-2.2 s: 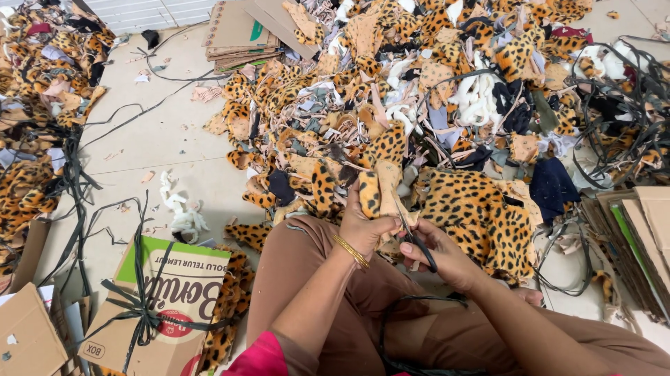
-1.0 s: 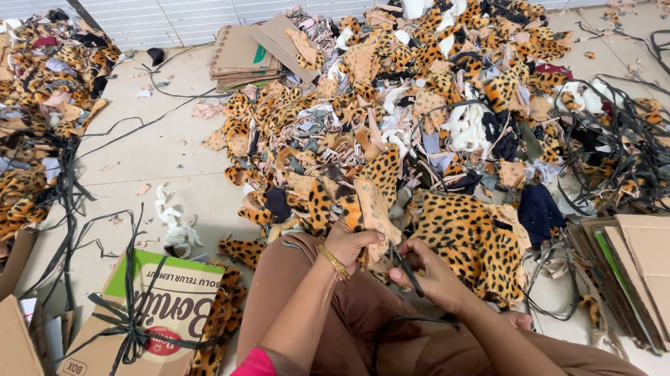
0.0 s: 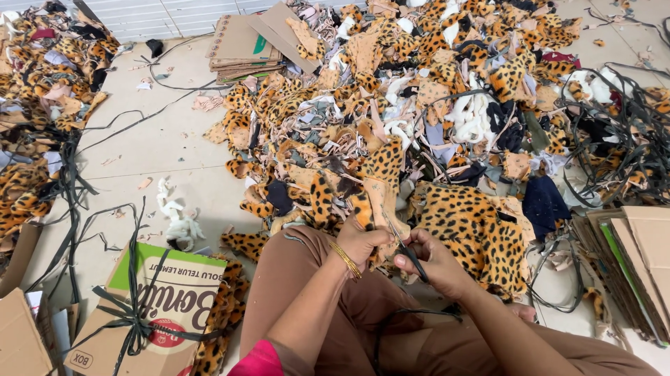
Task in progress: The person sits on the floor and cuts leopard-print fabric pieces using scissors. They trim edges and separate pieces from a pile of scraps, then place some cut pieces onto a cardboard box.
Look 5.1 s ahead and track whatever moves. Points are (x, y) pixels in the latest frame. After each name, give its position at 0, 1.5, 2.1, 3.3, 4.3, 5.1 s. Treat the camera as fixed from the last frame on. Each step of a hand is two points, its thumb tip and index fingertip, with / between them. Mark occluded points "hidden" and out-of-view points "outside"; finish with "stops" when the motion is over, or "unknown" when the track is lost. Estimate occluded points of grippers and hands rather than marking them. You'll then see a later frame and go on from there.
small squarish leopard-print fabric piece: (379, 209) (363, 215) (369, 210) (368, 219) (381, 218) (380, 228)
left hand: (396, 244)/(382, 220) (380, 229)/(368, 211) (383, 226)/(373, 210) (383, 218)/(371, 204) (388, 231)/(378, 218) (388, 229)/(382, 222)

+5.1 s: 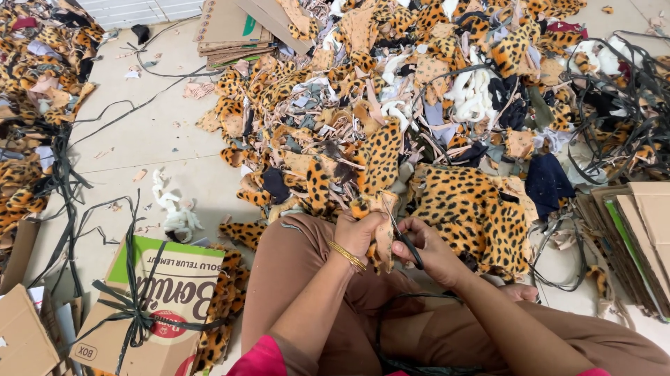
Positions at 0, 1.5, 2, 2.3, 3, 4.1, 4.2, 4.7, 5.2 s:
black-handled scissors: (400, 235) (399, 235) (398, 236) (398, 236) (399, 231) (399, 258) stops
small squarish leopard-print fabric piece: (378, 214) (372, 221) (372, 223) (372, 222) (369, 223) (388, 222) (398, 224) (545, 166) (507, 176)
right hand: (390, 246)/(394, 233) (389, 244)/(396, 229) (386, 247)/(395, 230) (387, 247)/(395, 231) (387, 246)/(400, 231) (411, 207)/(392, 219) (405, 225)/(404, 223) (531, 187)/(533, 191) (508, 184)/(514, 180)

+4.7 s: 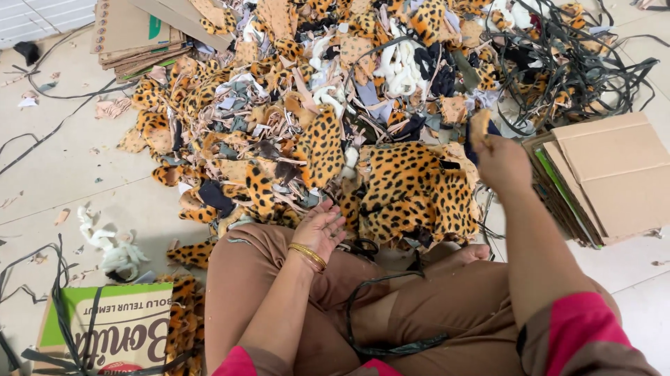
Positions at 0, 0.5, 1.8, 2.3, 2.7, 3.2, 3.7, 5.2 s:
small squarish leopard-print fabric piece: (479, 131) (448, 146) (444, 164) (446, 165) (450, 161) stops
left hand: (336, 215)/(331, 203) (334, 213)/(330, 203) (337, 214)/(332, 203) (343, 213)/(336, 201) (422, 232)/(407, 177) (419, 246)/(405, 184) (405, 244)/(402, 182) (485, 217)/(479, 155)
right hand: (470, 153)/(473, 156) (450, 154)/(455, 148) (455, 163)/(472, 160) (460, 169)/(466, 161) (426, 212)/(438, 153) (416, 235)/(418, 171) (432, 228)/(413, 170) (501, 179)/(506, 155)

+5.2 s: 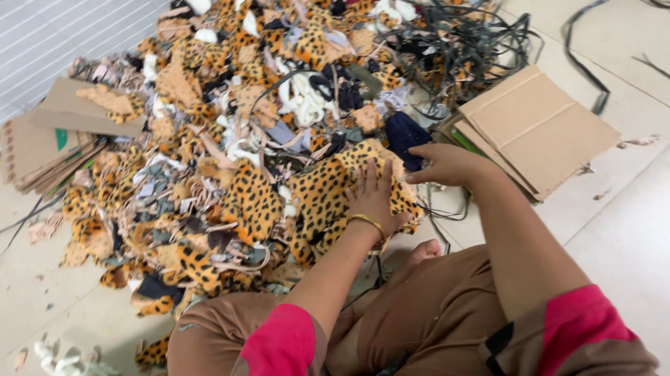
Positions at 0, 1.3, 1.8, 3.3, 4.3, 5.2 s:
cardboard sheet with Olala print on one side: (539, 131) (534, 137) (545, 139) (385, 167) (350, 202) (352, 201)
left hand: (413, 217)/(388, 161) (464, 204)/(455, 145) (445, 157)/(479, 118) (301, 169)/(308, 159) (312, 242)/(305, 217) (245, 213)/(230, 207)
right hand: (409, 179)/(413, 152) (534, 172)/(566, 183) (561, 178)/(573, 177) (451, 128)/(442, 125) (350, 219)/(342, 193) (345, 242)/(331, 209)

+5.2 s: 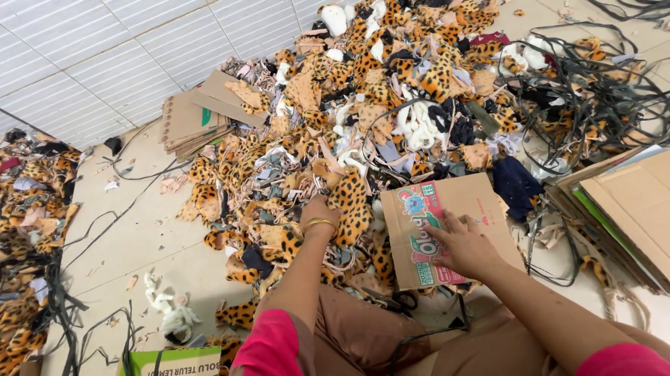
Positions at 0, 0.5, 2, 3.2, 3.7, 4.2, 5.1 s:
large tapered leopard-print fabric piece: (350, 204) (393, 201) (416, 219) (432, 220) (442, 203) (448, 198) (450, 198)
left hand: (341, 210)/(327, 202) (396, 205)/(394, 198) (408, 239)/(397, 242) (394, 237)/(380, 223) (395, 245)/(380, 225) stops
right hand: (434, 263)/(426, 228) (432, 197)/(424, 207) (456, 211)/(461, 202) (468, 237)/(493, 243) (481, 202)/(491, 196) (489, 195)/(494, 195) (489, 187)/(490, 182)

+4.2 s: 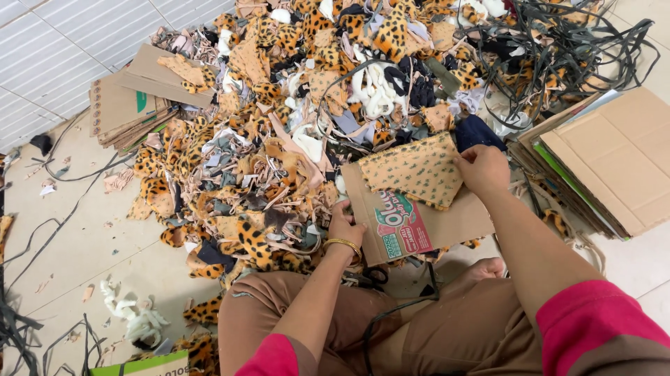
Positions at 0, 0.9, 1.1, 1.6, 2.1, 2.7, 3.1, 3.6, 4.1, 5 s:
black-handled scissors: (368, 277) (368, 277) (368, 277) (368, 277) (350, 268) (324, 255) (345, 235) (394, 205) (387, 201) (423, 185)
small triangular leopard-print fabric piece: hidden hidden hidden (352, 237) (352, 237) (352, 237) (352, 237) (349, 228) (340, 229) (396, 208)
left hand: (365, 225)/(349, 204) (364, 225)/(347, 204) (364, 225)/(348, 204) (351, 259)/(351, 261) (338, 269)/(336, 265) (300, 246)/(304, 243) (331, 238)/(333, 229) (360, 243)/(351, 241) (343, 227)/(327, 209) (396, 231)/(393, 220)
right hand: (455, 161)/(461, 160) (455, 153)/(456, 148) (444, 162)/(441, 147) (399, 199)/(402, 195) (372, 292)/(381, 284) (339, 262)/(331, 247) (362, 248)/(354, 220) (412, 224)/(409, 193) (388, 223)/(395, 189) (423, 202)/(427, 181)

